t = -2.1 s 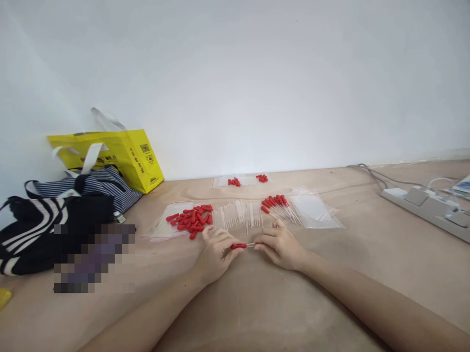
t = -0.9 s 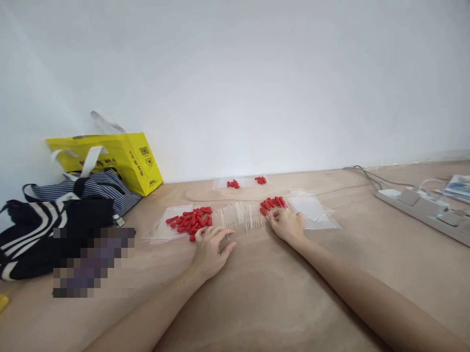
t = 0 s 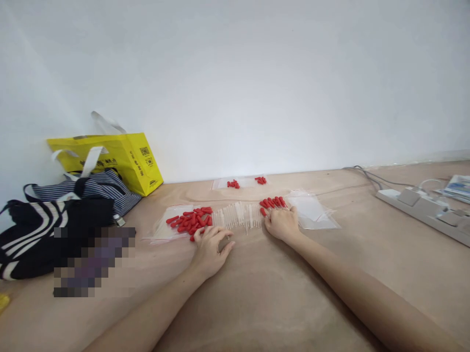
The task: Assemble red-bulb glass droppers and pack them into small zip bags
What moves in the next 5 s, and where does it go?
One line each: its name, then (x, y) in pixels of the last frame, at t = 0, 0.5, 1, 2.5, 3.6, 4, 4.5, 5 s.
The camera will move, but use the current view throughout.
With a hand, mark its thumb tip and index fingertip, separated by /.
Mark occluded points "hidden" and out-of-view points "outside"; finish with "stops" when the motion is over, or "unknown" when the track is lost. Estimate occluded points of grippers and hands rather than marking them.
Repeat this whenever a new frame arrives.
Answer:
clear glass dropper tube: hidden hidden hidden (258, 236) (249, 246) (250, 248) (250, 246) hidden
left hand: (231, 242)/(233, 239) (231, 243)/(233, 239) (215, 228)/(214, 226) (236, 252)/(238, 246) (241, 248)/(241, 251) (244, 250)/(244, 254) (244, 249)/(244, 252) (220, 230)/(216, 218)
right hand: (268, 217)/(270, 219) (276, 207)/(281, 213) (261, 214)/(265, 217) (266, 239)/(259, 239) (257, 248)/(253, 252) (256, 248)/(252, 253) (255, 250)/(249, 251) (283, 210)/(281, 207)

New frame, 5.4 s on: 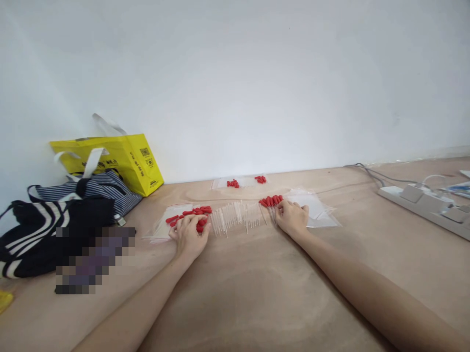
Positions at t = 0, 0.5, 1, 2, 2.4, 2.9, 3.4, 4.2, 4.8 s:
left hand: (207, 224)/(205, 220) (203, 220)/(197, 219) (204, 220)/(197, 217) (241, 244)/(239, 244) (242, 245)/(239, 245) (241, 246)/(240, 249) (243, 250)/(240, 252) stops
right hand: (279, 209)/(279, 211) (264, 210)/(267, 213) (264, 208)/(267, 211) (259, 244)/(248, 241) (259, 245)/(249, 243) (260, 246)/(253, 250) (261, 247)/(257, 252) (257, 244)/(255, 250) (254, 245)/(251, 251)

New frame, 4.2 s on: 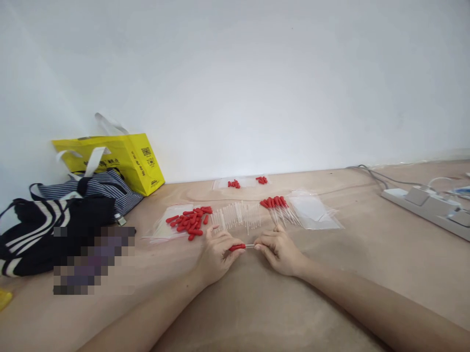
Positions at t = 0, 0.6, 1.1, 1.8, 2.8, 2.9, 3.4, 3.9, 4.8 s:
red rubber bulb: hidden hidden hidden hidden (227, 238) (232, 244) (231, 245) (233, 240) (236, 251)
clear glass dropper tube: hidden hidden hidden hidden hidden hidden (261, 231) (247, 240) (249, 248)
left hand: (243, 248)/(244, 249) (244, 249)/(244, 252) (242, 251)/(241, 253) (203, 230)/(202, 222) (229, 237)/(236, 234) (230, 239)/(237, 241) (231, 245)/(236, 246) (234, 243)/(236, 243) (240, 252)/(242, 256)
right hand: (258, 244)/(255, 251) (255, 246)/(252, 252) (258, 247)/(255, 252) (268, 212)/(268, 213) (262, 212)/(262, 215) (261, 210)/(262, 214) (271, 235)/(262, 234) (256, 245)/(249, 245) (262, 249)/(253, 251)

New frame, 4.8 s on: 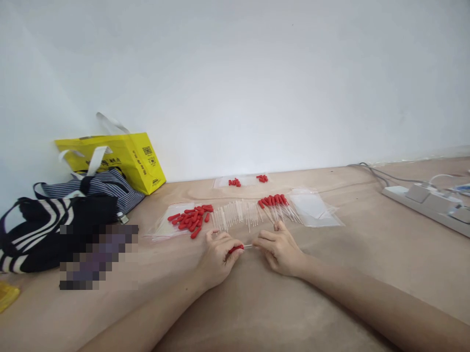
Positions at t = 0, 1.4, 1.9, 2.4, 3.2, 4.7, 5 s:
red rubber bulb: (237, 248) (260, 202) hidden hidden hidden hidden hidden
clear glass dropper tube: (250, 245) (266, 211) hidden hidden hidden hidden hidden
clear glass dropper tube: hidden hidden hidden hidden (256, 231) (251, 248) (250, 250)
left hand: (241, 249)/(242, 253) (225, 234)/(226, 219) (204, 220)/(201, 218) (209, 218)/(208, 217) (236, 244)/(237, 246) (240, 249)/(241, 254) (241, 253)/(242, 257)
right hand: (263, 246)/(254, 248) (271, 214)/(267, 210) (266, 205)/(268, 209) (262, 210)/(264, 213) (276, 238)/(260, 234) (264, 247)/(259, 252) (262, 249)/(258, 255)

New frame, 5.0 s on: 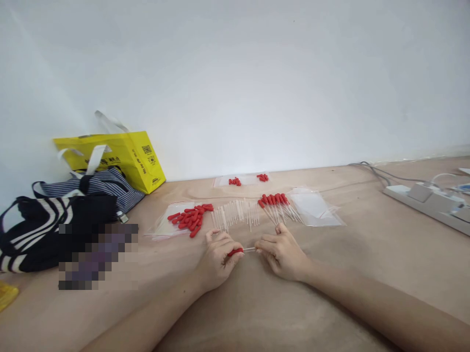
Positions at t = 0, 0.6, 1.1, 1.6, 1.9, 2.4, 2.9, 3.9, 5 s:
red rubber bulb: (236, 251) (235, 245) (261, 203) hidden hidden hidden hidden hidden hidden
clear glass dropper tube: (250, 249) (249, 244) (267, 212) hidden hidden hidden hidden hidden hidden
clear glass dropper tube: hidden hidden hidden hidden hidden hidden (273, 223) (255, 232) (253, 243)
left hand: (242, 252)/(242, 256) (242, 248)/(242, 252) (211, 223)/(208, 215) (207, 224)/(204, 220) (203, 223)/(199, 218) (195, 221)/(191, 226) (197, 221)/(194, 222) (238, 241)/(242, 240) (242, 245)/(244, 249)
right hand: (263, 248)/(259, 255) (257, 246)/(254, 251) (277, 209)/(276, 206) (265, 208)/(264, 211) (261, 211)/(263, 215) (261, 213)/(263, 216) (278, 225)/(280, 228) (269, 238)/(262, 240) (268, 245)/(258, 248)

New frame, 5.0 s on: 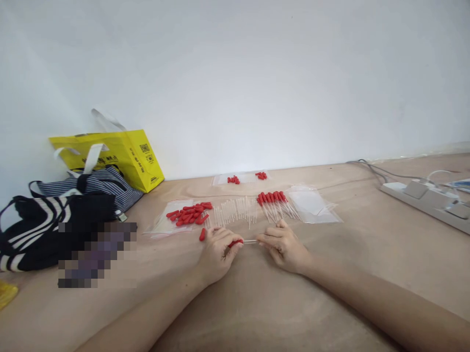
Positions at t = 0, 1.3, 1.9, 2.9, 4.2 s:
red rubber bulb: (236, 242) (256, 201) stops
red rubber bulb: (203, 235) (202, 233) (205, 229) (222, 234) (237, 245)
clear glass dropper tube: hidden hidden hidden (259, 212) (251, 243)
left hand: (241, 243)/(242, 246) (206, 233)/(200, 231) (204, 231)/(205, 225) (226, 235)/(227, 236) (241, 246)/(242, 249)
right hand: (266, 242)/(257, 245) (265, 212)/(262, 210) (257, 210)/(257, 209) (262, 212)/(266, 220) (268, 242)/(257, 247)

